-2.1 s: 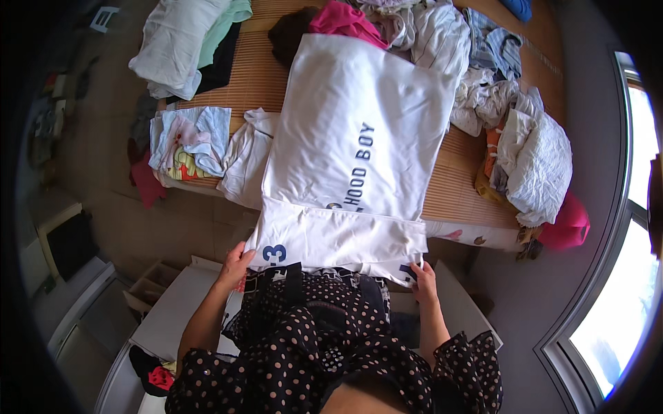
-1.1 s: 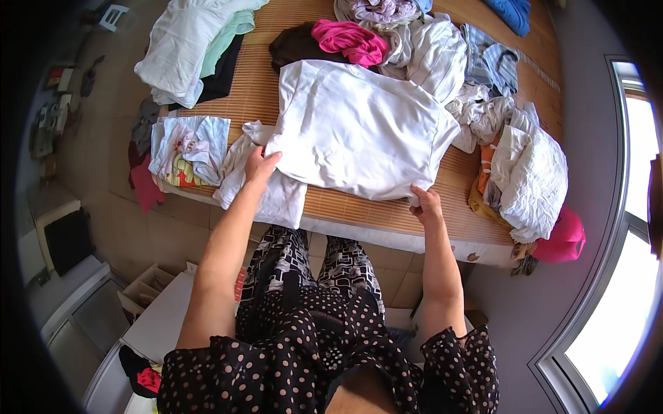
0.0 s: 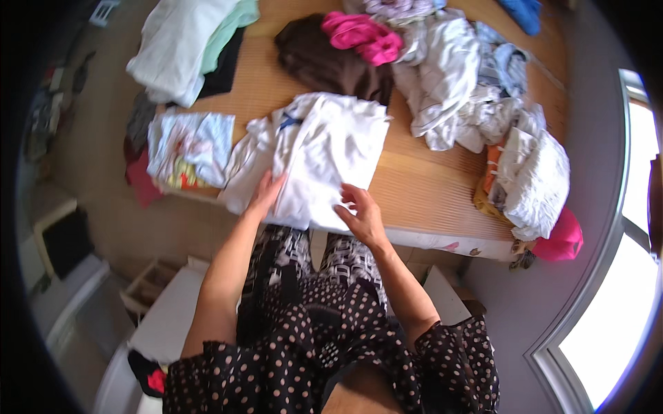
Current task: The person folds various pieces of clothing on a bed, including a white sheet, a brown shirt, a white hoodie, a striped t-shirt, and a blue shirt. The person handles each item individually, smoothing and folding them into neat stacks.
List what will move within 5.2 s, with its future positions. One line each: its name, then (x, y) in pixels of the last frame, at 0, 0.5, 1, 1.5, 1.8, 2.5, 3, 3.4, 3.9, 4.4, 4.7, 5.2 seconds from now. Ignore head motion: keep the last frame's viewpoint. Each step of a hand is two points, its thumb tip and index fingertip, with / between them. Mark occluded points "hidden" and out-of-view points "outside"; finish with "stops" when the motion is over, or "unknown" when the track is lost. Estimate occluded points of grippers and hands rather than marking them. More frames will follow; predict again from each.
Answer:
white shirt with navy lettering: (326, 157) (344, 151) (340, 160) stops
striped Bart Simpson t-shirt: (449, 64) (449, 64) (445, 61) (389, 147) (390, 146) (385, 180) (388, 186) (391, 194) (386, 180) (355, 170) (362, 168) (370, 172)
left hand: (276, 175)/(276, 171) (316, 145)/(316, 131) (455, 85)/(457, 82) (309, 196)/(319, 190) (331, 169)/(335, 156) (326, 198)/(327, 188) (408, 181)/(412, 174) (395, 182)/(396, 165) (369, 151)/(363, 131) (291, 143)/(279, 138) (296, 140)/(293, 134) (293, 230)/(285, 221)
right hand: (337, 208)/(345, 185) (411, 201)/(423, 184) (409, 198)/(418, 182) (439, 197)/(435, 193) (440, 208)/(440, 207) (442, 231)/(445, 228) (455, 183)/(448, 178) (452, 203)/(444, 198) (464, 187)/(459, 177) (438, 182)/(447, 175) (460, 162)/(455, 163) (433, 252)/(430, 253)

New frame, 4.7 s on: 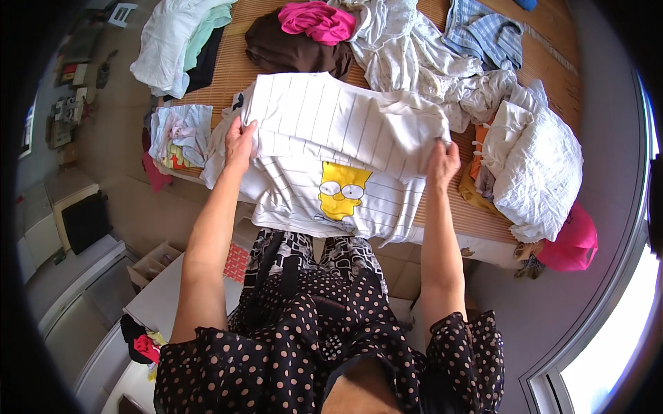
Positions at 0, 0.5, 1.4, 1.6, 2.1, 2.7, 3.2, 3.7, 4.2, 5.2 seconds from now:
white shirt with navy lettering: (249, 182) (249, 182) (249, 182) (249, 182) (249, 182) (249, 182) (249, 182) (219, 125) (291, 196) hidden
striped Bart Simpson t-shirt: (342, 153) (354, 159) (347, 182) (349, 182) (354, 145) (319, 139) (316, 125) (279, 133) (272, 144) (269, 151)
left hand: (257, 122)/(257, 117) (264, 210)/(258, 201) (243, 231)/(247, 225) (245, 236)/(247, 229) (225, 132)/(234, 118) (246, 169)/(253, 165) (271, 154)/(265, 149) (204, 155)/(207, 148) (269, 204)/(268, 201) (283, 96)/(285, 87)
right hand: (439, 144)/(435, 146) (415, 247)/(413, 249) (414, 272)/(413, 273) (402, 279)/(404, 279) (478, 196)/(473, 191) (378, 175)/(389, 152) (357, 144)/(355, 145) (297, 164)/(301, 157) (309, 152)/(309, 155) (377, 159)/(392, 146)

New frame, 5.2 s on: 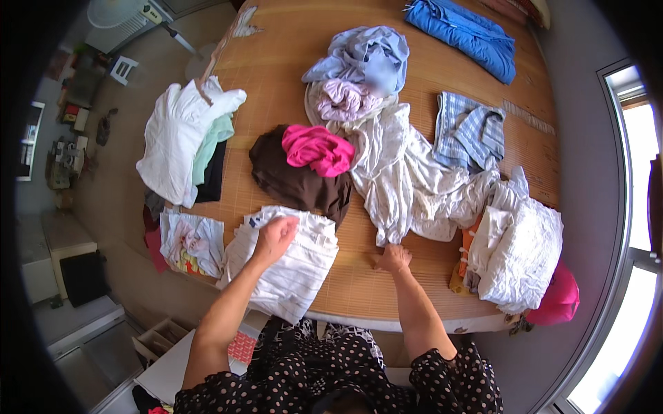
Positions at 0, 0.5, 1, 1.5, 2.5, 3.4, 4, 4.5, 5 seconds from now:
light blue t-shirt: (363, 57) (373, 51) (375, 8) (306, 342) (328, 289) (311, 285) (296, 356) (259, 345) (240, 369)
left hand: (295, 232)/(295, 222) (365, 79)/(370, 68) outside unknown
right hand: (377, 268)/(389, 254) (372, 263)/(384, 257) (371, 262)/(385, 252) (427, 283)/(389, 260) (338, 334)/(338, 325) (339, 279)/(337, 277) (314, 315)/(313, 303) (365, 325)/(355, 315) (285, 361)/(277, 356)

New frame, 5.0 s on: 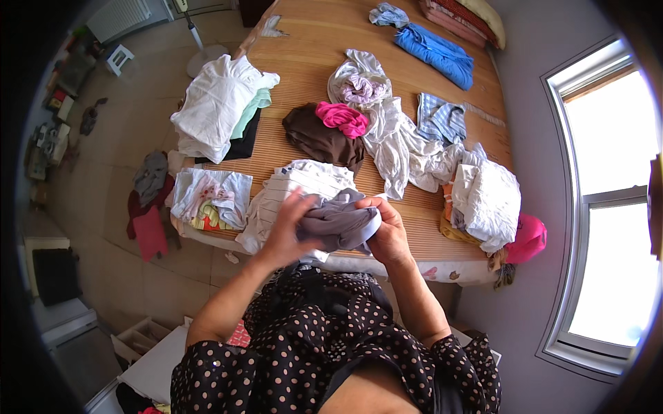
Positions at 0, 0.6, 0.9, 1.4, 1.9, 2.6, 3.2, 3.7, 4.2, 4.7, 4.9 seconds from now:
light blue t-shirt: (337, 220) (313, 225) (312, 227) (320, 223) (331, 226) (329, 175) (306, 203) (285, 230) (340, 217) (319, 211) (322, 205)
left hand: (308, 226)/(304, 197) (243, 230)/(244, 228) (245, 229)/(247, 231) (283, 204)/(283, 194) (287, 198)/(284, 194) (243, 180)/(242, 183) (305, 217)/(311, 212) (272, 178)/(278, 179) (293, 177)/(328, 191) (277, 186)/(311, 184) (234, 186)/(256, 177)
right hand: (371, 212)/(369, 201) (376, 223)/(376, 217) (318, 217)/(315, 207) (321, 243)/(319, 236) (398, 249)/(394, 258) (403, 242)/(401, 231) (323, 269)/(320, 258) (342, 273)/(333, 271) (411, 179)/(416, 174) (355, 222)/(349, 220) (408, 197)/(401, 191)

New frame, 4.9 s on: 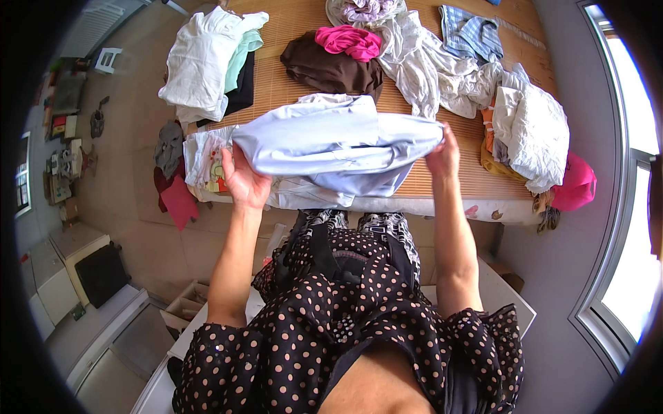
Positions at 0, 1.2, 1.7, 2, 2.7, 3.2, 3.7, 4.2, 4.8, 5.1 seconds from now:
light blue t-shirt: (337, 145) (343, 146) (340, 145) (383, 134) (385, 112) (392, 125) (385, 115) (375, 115) (387, 119) (403, 113)
left hand: (224, 151)/(248, 133) (310, 176)/(321, 172) (303, 124)/(323, 118) (328, 158)/(332, 141) (282, 67)/(287, 52) (332, 193)/(331, 192) (302, 136)/(310, 134) (367, 186)/(364, 175) (292, 159)/(291, 153) (258, 145)/(252, 140)
right hand: (440, 128)/(431, 120) (347, 161)/(343, 162) (370, 124)/(355, 123) (484, 93)/(472, 92) (541, 57)/(543, 52) (463, 184)/(465, 182) (453, 146)/(450, 136) (430, 163)/(427, 154) (471, 137)/(469, 135) (508, 126)/(510, 121)

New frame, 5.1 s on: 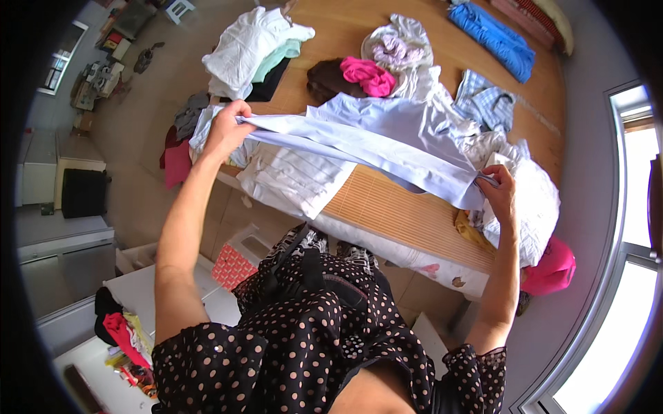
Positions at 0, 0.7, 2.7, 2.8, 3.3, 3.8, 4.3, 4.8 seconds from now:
light blue t-shirt: (378, 140) (336, 13) (184, 57) (199, 68) (351, 135) (344, 143) (337, 139) (343, 167)
right hand: (480, 177)/(484, 172) (526, 72)/(547, 66) (370, 123)/(327, 95) (338, 196)/(309, 172) (386, 259)/(388, 244) (441, 233)/(433, 236) (454, 229)/(447, 232) (412, 271)/(409, 272)

